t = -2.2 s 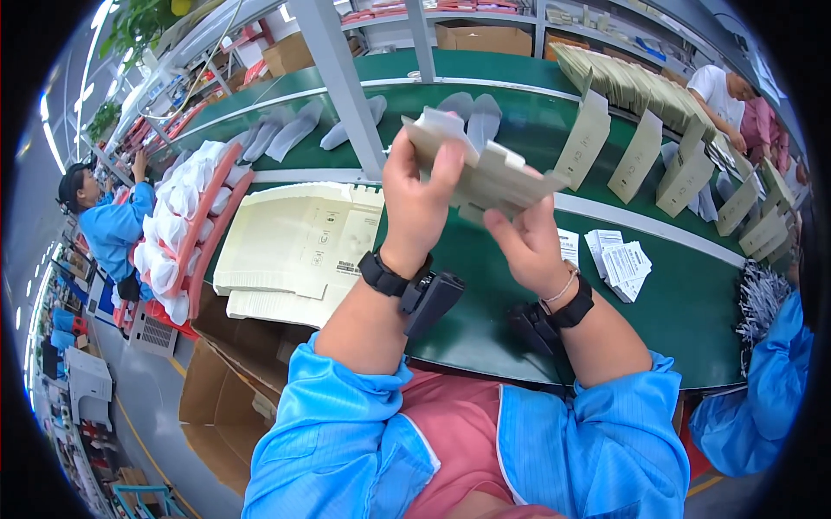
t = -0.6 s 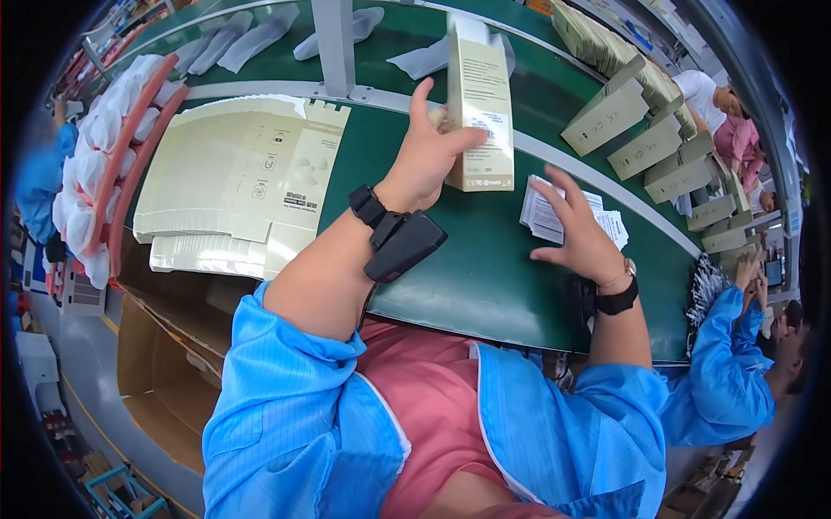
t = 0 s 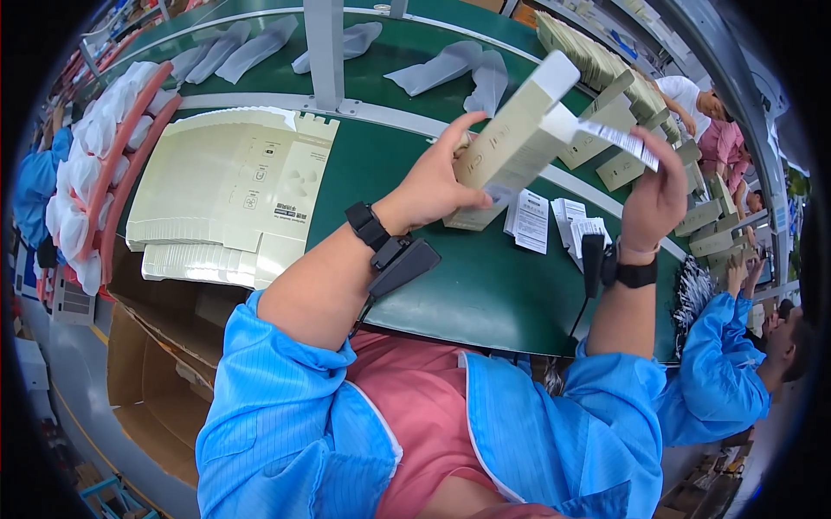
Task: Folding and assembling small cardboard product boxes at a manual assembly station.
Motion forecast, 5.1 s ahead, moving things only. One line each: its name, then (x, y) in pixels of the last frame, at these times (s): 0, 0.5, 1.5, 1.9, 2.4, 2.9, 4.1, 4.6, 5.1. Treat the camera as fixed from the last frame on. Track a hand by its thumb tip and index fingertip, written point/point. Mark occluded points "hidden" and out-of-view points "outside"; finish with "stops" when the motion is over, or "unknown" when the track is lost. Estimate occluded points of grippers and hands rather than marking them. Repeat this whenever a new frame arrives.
cream cardboard product box: (509, 145) (553, 89) (602, 118) stops
cream cardboard product box: hidden (230, 181) (229, 179) (438, 145) (639, 169) (559, 135) (460, 112) (478, 117) (497, 102)
white printed leaflet: hidden hidden hidden hidden hidden hidden (519, 203) (542, 168) hidden
left hand: (492, 199)/(479, 109) (479, 162)/(451, 98) (314, 183)/(271, 126) (415, 119)/(391, 84) (539, 204)/(536, 103) (488, 163)/(490, 110) (466, 147)/(436, 95) (474, 159)/(454, 101) (475, 154)/(458, 98)
right hand: (641, 151)/(638, 129) (572, 87)/(580, 85) (450, 180)/(445, 160) (460, 142)/(457, 124) (549, 170)/(569, 86) (495, 160)/(499, 98) (527, 240)/(522, 211) (562, 171)/(551, 160) (544, 95)/(549, 93)

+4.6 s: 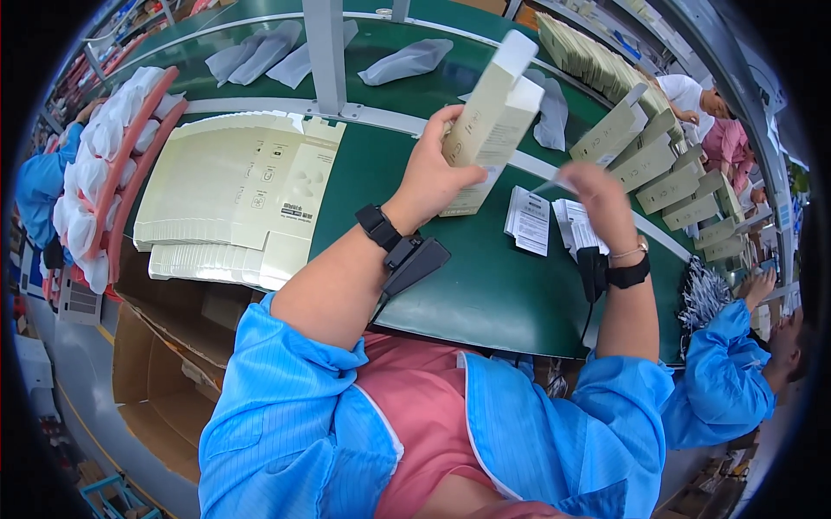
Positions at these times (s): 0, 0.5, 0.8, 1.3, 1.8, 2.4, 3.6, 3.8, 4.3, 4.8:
cream cardboard product box: (490, 132) (510, 115) (552, 102) (590, 107) stops
cream cardboard product box: hidden hidden (228, 190) (228, 190) (301, 186) (559, 110) (497, 107) (492, 110) (481, 108) (466, 102)
left hand: (485, 175)/(465, 111) (487, 169)/(469, 109) (486, 170)/(481, 132) (399, 162)/(380, 120) (319, 144)/(295, 119) (473, 112)/(443, 55) (473, 192)/(393, 78) (452, 155)/(411, 81) (446, 165)/(469, 146) (412, 106)/(434, 84)
right hand: (577, 187)/(566, 176) (560, 107)/(565, 105) (579, 100)/(585, 96) (456, 176)/(445, 154) (433, 184)/(428, 169) (518, 147)/(532, 78) (479, 179)/(494, 89) (476, 161)/(481, 97) (472, 157)/(483, 104) (457, 164)/(465, 138)

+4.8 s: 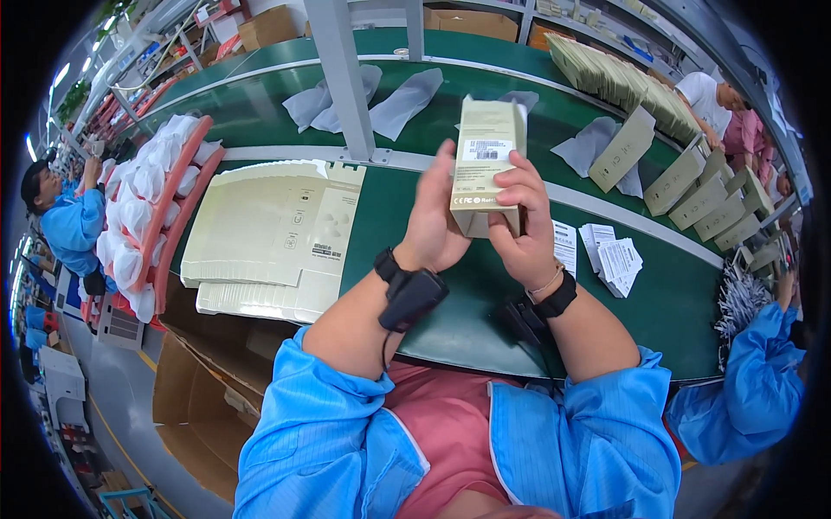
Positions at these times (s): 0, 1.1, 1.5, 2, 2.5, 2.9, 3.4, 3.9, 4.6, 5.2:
cream cardboard product box: (487, 162) (527, 171) (569, 118) (603, 137) stops
cream cardboard product box: hidden hidden (277, 224) (277, 224) (262, 223) (488, 176) (515, 176) (472, 183) (477, 179) (479, 182)
white printed leaflet: (564, 247) (586, 140) hidden hidden hidden hidden hidden hidden hidden hidden
left hand: (441, 160)/(462, 132) (509, 230)/(500, 161) (513, 209)/(506, 163) (445, 204)/(435, 173) (325, 206)/(289, 165) (481, 151)/(445, 127) (528, 228)/(521, 148) (484, 193)/(472, 148) (479, 203)/(503, 162) (482, 198)/(465, 152)
right hand: (491, 213)/(495, 189) (586, 145)/(582, 130) (584, 118)/(591, 103) (509, 179)/(510, 140) (485, 190)/(471, 173) (491, 178)/(482, 156) (509, 210)/(540, 122) (524, 193)/(512, 140) (506, 187)/(497, 141) (486, 204)/(498, 166)

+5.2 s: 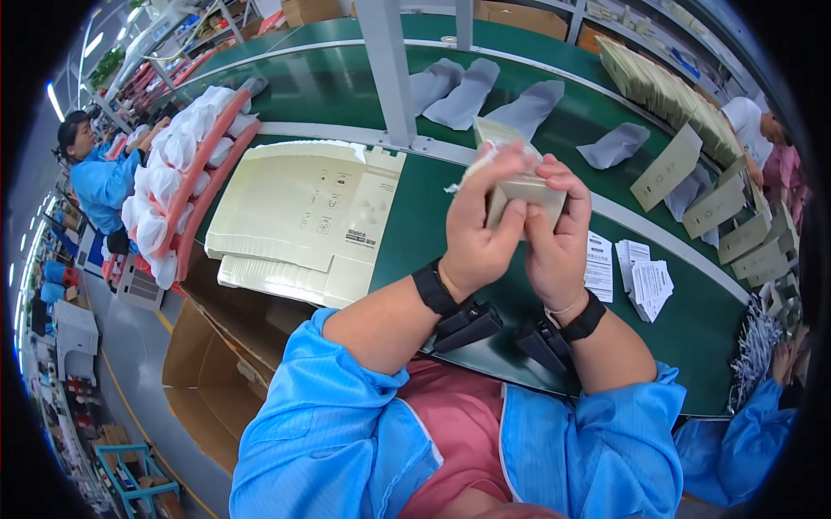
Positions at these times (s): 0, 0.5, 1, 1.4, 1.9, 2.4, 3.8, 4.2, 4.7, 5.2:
cream cardboard product box: (522, 192) (490, 157) (557, 187) (575, 117) (622, 151) stops
cream cardboard product box: hidden hidden hidden (305, 209) (305, 209) (361, 208) (517, 201) (513, 187) (476, 167) (491, 153)
white printed leaflet: (597, 266) (590, 266) (661, 182) hidden hidden hidden hidden hidden hidden hidden
white printed leaflet: hidden hidden hidden hidden hidden hidden (582, 255) (582, 255) (582, 255) (627, 220)
left hand: (522, 207)/(510, 156) (508, 177)/(466, 136) (540, 237)/(529, 150) (519, 186)/(491, 125) (469, 198)/(458, 160) (375, 168)/(342, 137) (502, 234)/(515, 197) (494, 197)/(495, 153) (483, 154)/(491, 148) (511, 182)/(481, 141)
right hand: (525, 213)/(543, 174) (591, 296)/(584, 246) (688, 189)/(691, 174) (613, 121)/(617, 113) (578, 172)/(585, 142) (519, 213)/(513, 197) (531, 221)/(532, 157) (516, 217)/(523, 190) (564, 270)/(562, 220) (654, 222)/(648, 206)

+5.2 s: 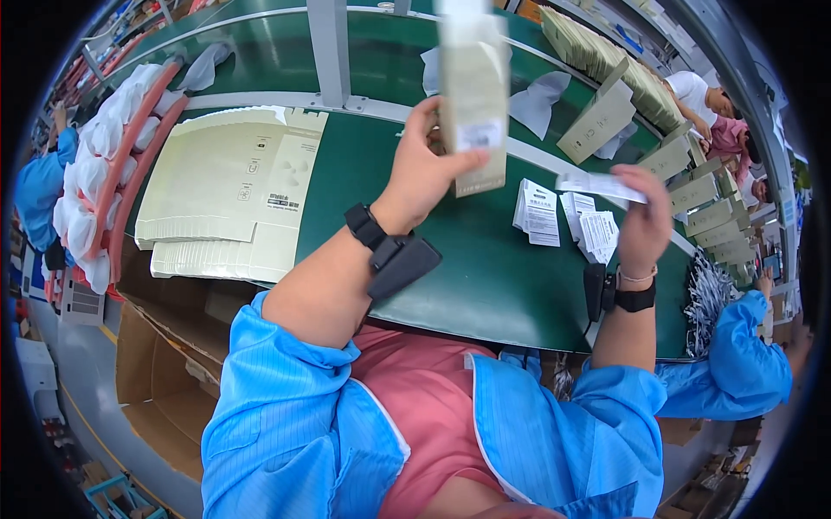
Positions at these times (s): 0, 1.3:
cream cardboard product box: (474, 106) (520, 116)
white printed leaflet: (600, 187) (567, 232)
left hand: (481, 143)/(441, 101) (502, 181)/(477, 115)
right hand: (627, 190)/(623, 174) (578, 226)/(572, 205)

